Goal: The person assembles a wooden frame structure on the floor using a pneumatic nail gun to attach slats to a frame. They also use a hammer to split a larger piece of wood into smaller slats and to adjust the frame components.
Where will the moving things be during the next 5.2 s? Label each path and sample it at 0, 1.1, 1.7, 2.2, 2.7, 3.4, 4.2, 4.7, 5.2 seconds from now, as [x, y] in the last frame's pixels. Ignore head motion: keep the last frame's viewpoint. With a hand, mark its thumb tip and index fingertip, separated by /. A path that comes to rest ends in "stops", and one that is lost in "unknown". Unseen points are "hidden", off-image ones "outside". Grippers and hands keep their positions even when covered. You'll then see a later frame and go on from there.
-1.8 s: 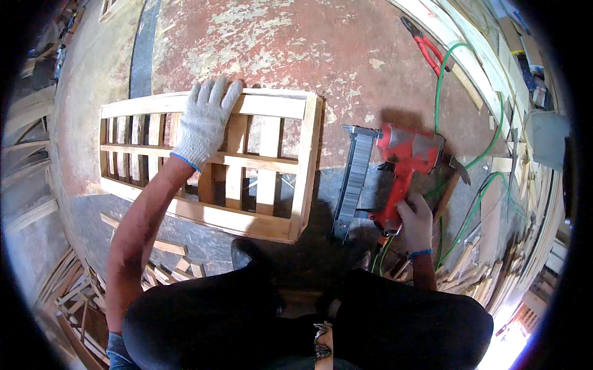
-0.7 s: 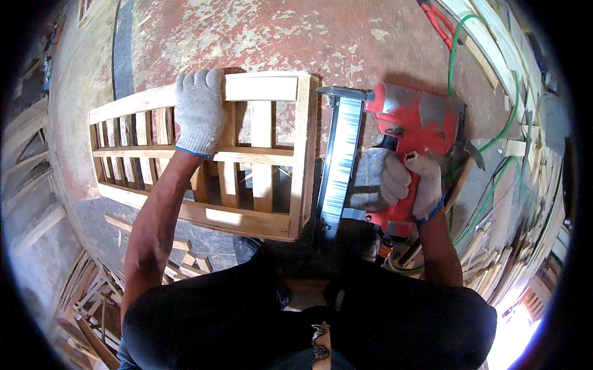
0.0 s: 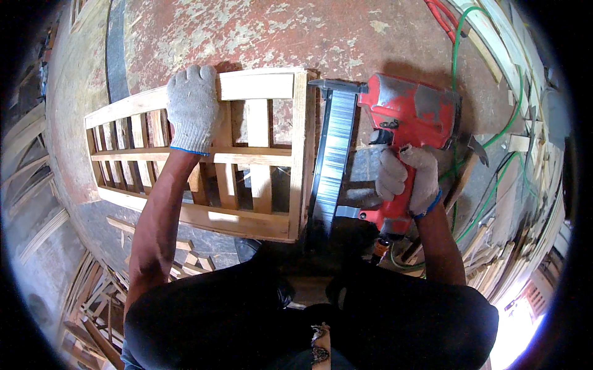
slatted wooden frame: [209, 155] [181, 140] [162, 178] [161, 191] stops
red pneumatic nail gun: [391, 136] [412, 94] [404, 58] [404, 58] [399, 56] [386, 101] [393, 55] [397, 53] [398, 55]
left hand: [208, 86]/[206, 75] [224, 85]/[224, 73] [125, 158]/[115, 134] [119, 194]/[112, 174] [180, 347]/[169, 331] [233, 291]/[239, 269] [280, 322]/[281, 318] [288, 319]/[287, 312] [291, 317]/[289, 307]
right hand: [410, 149]/[408, 172] [410, 98]/[414, 100] [410, 90]/[411, 93] [430, 107]/[429, 109] [428, 116]/[426, 117] [298, 274]/[297, 265] [288, 290]/[289, 285] [284, 285]/[288, 282] [280, 280]/[284, 276]

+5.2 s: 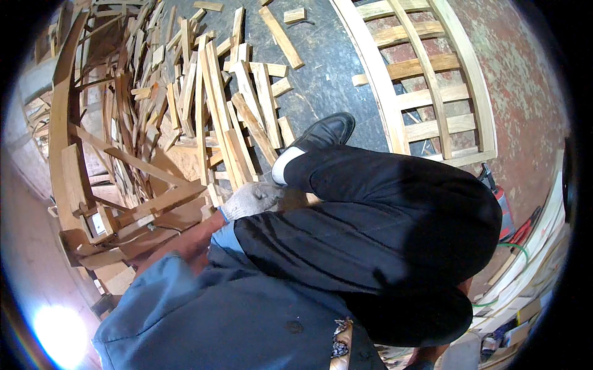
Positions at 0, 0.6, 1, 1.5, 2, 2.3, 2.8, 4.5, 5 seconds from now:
slatted wooden frame: [424, 65] [424, 65] [424, 65] [424, 65] [441, 75] [422, 59] [413, 36] [472, 79] [472, 79]
red pneumatic nail gun: [502, 207] [501, 207] [501, 208] [480, 213] [476, 215] [476, 214] [483, 220] [475, 209] [476, 217]
left hand: [274, 199]/[280, 192] [272, 176]/[265, 178] [269, 160]/[273, 160] [262, 173]/[270, 171] [361, 80]/[388, 68] [348, 26]/[349, 16] [374, 74]/[372, 78] [390, 99]/[420, 74] [427, 112]/[430, 86]
right hand: [292, 168]/[295, 168] [291, 160]/[294, 160] [292, 153]/[294, 153] [472, 216]/[471, 216] [473, 217]/[471, 218] [473, 223]/[478, 227] [482, 146]/[489, 146] [466, 207]/[465, 205] [470, 220]/[457, 221]

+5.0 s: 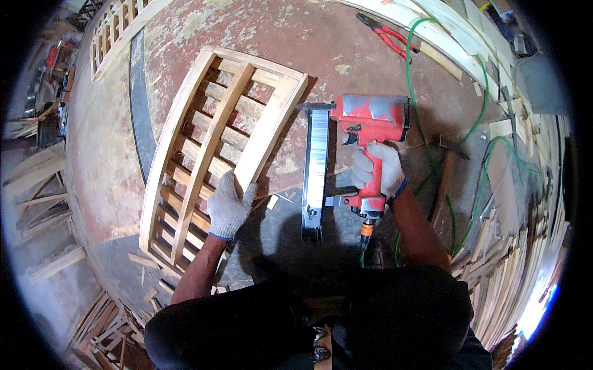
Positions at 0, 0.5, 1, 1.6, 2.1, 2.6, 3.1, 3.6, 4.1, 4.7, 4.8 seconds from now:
slatted wooden frame: [209, 146] [211, 149] [204, 155] [204, 159] [202, 161] [193, 140] [193, 137] [191, 147] stops
red pneumatic nail gun: [361, 141] [360, 140] [342, 158] [330, 169] [329, 174] [321, 156] [307, 148] [297, 175] [295, 182] [304, 185] [301, 188]
left hand: [254, 187]/[233, 177] [253, 188]/[232, 176] [237, 217]/[214, 200] [240, 222]/[220, 214] [242, 219]/[221, 215] [235, 192]/[210, 176] [234, 222]/[216, 214] [235, 218]/[217, 215] [236, 217]/[216, 212] [242, 220]/[220, 210] [241, 231]/[215, 218]
right hand: [372, 141]/[371, 161] [372, 140]/[355, 146] [356, 164]/[359, 184] [344, 176]/[350, 197] [343, 176]/[343, 195] [339, 154]/[334, 172] [321, 148]/[306, 158] [313, 176]/[292, 181] [311, 177]/[303, 193] [324, 178]/[313, 195] [318, 184]/[311, 201]

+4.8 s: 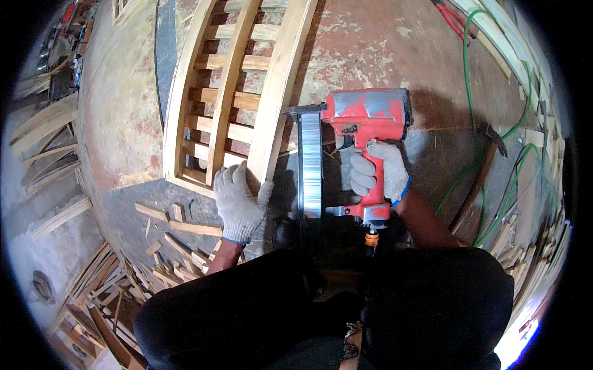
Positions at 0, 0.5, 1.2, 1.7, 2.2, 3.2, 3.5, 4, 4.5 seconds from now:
slatted wooden frame: [232, 79] [229, 83] [239, 78] [244, 60] [243, 63] [240, 68] [240, 69] [246, 40] [225, 108]
red pneumatic nail gun: [359, 139] [355, 147] [389, 150] [382, 144] [377, 141] [369, 166] [369, 165] [416, 153] [414, 151]
left hand: [270, 183]/[242, 165] [270, 188]/[250, 191] [286, 178]/[258, 155] [293, 159]/[269, 163] [294, 160]/[271, 164] [297, 96]/[269, 88] [296, 96]/[269, 89] [305, 88]/[278, 78] [225, 233]/[218, 218]
right hand: [373, 140]/[361, 158] [371, 149]/[343, 153] [398, 152]/[401, 174] [390, 146]/[384, 162] [388, 147]/[360, 147] [379, 174]/[351, 175] [380, 172]/[353, 176] [424, 154]/[415, 158] [381, 100]/[391, 86]

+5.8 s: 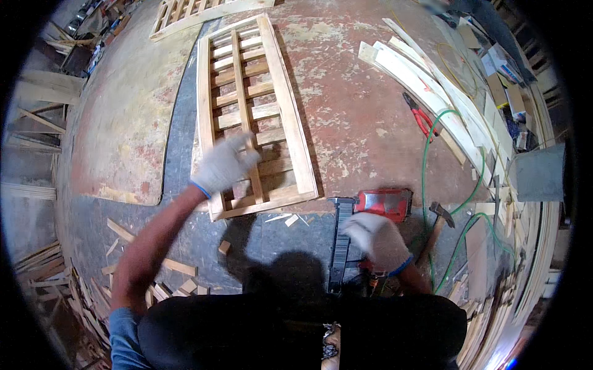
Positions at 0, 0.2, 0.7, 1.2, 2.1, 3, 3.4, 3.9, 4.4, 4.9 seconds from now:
slatted wooden frame: [244, 111] [244, 113] [199, 139] [203, 139] [290, 130] [290, 128] [287, 128] [280, 132] [268, 140] [268, 135]
red pneumatic nail gun: [372, 211] [372, 211] [375, 222] [382, 209] [451, 168] [441, 165] [428, 171] [421, 179] [404, 192] [396, 198]
left hand: [254, 154]/[246, 132] [292, 205]/[289, 188] [198, 246]/[183, 248] [251, 126]/[227, 120] [314, 173]/[293, 165] [312, 173]/[293, 165] [313, 172]/[294, 162] [315, 171]/[296, 161] [259, 209]/[243, 193] [274, 197]/[254, 190]
right hand: [347, 236]/[346, 226] [382, 237]/[389, 234] [375, 227]/[370, 227] [379, 233]/[378, 244] [419, 191]/[411, 199] [415, 181]/[397, 177] [395, 192]/[389, 197] [391, 197]/[377, 197] [377, 209]/[366, 213] [377, 208]/[359, 206]

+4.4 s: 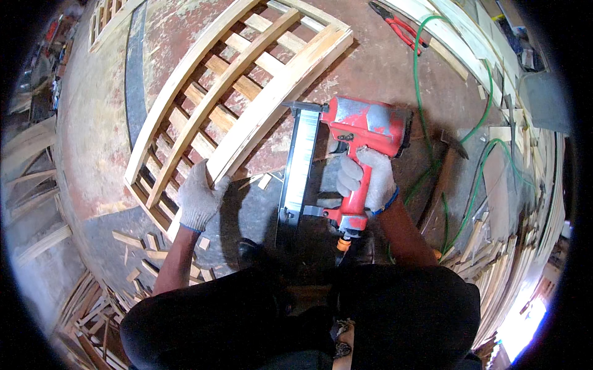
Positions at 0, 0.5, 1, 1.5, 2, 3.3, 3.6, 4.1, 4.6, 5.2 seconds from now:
slatted wooden frame: [213, 100] [208, 96] [212, 89] [210, 90] [208, 94] [210, 86] [207, 91] [203, 100] [205, 100] [217, 90]
red pneumatic nail gun: [352, 148] [351, 146] [349, 134] [348, 136] [326, 160] [337, 140] [330, 162] [318, 173] [323, 187] [316, 193]
left hand: [226, 179]/[207, 165] [236, 162]/[215, 159] [256, 136]/[231, 141] [257, 135]/[232, 136] [226, 195]/[203, 175] [242, 168]/[220, 163] [239, 167]/[218, 161] [229, 185]/[212, 176] [233, 181]/[216, 170] [175, 159]/[169, 147]
right hand: [361, 150]/[348, 157] [361, 149]/[337, 150] [357, 134]/[336, 135] [358, 130]/[337, 140] [338, 158]/[316, 160] [349, 134]/[327, 138] [344, 159]/[321, 163] [331, 172]/[308, 174] [335, 188]/[313, 187] [331, 193]/[307, 194]

